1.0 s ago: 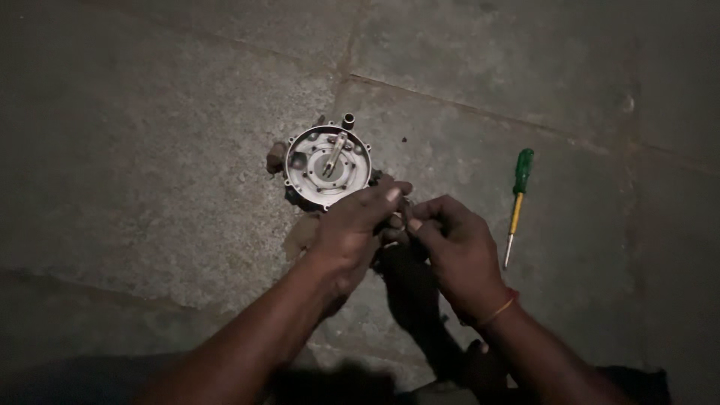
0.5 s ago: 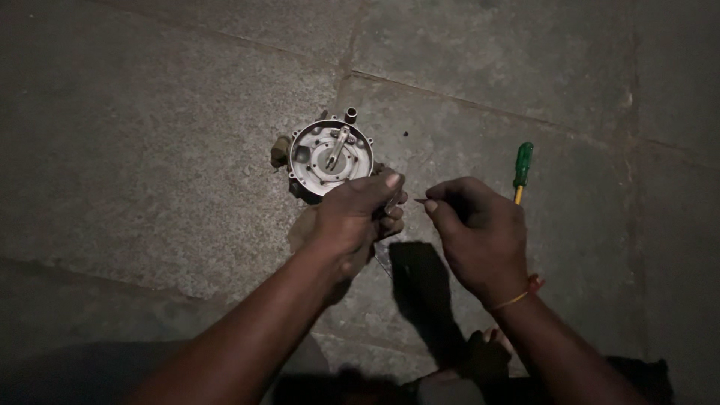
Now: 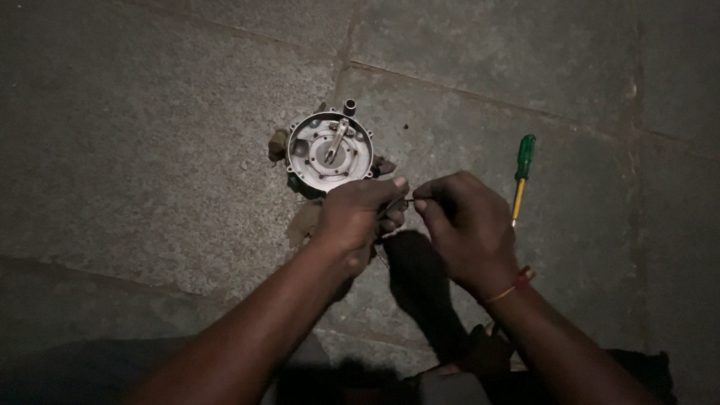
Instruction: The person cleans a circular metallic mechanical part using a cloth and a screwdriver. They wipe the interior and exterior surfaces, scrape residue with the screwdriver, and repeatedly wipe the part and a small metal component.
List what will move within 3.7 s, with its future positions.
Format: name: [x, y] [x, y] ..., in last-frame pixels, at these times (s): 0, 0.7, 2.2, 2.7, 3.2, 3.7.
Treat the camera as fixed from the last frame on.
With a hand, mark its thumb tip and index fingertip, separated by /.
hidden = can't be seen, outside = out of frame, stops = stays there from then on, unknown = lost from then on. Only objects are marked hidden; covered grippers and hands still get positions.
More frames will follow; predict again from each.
small metal lever component: [393, 207] [397, 208] [400, 186] [413, 184] [415, 192] [407, 199]
thin dark metal pin: [411, 200] hidden [424, 185] [426, 182] [422, 187] hidden
left hand: [402, 182]/[399, 180] [405, 187]/[404, 195] [390, 172]/[395, 164] [396, 175]/[404, 164] [403, 181]/[408, 172] [396, 185]/[400, 176]
right hand: [422, 202]/[424, 195] [415, 213]/[424, 203] [437, 191]/[439, 190] [440, 190]/[447, 185] [434, 193]/[441, 183] [422, 208]/[424, 197]

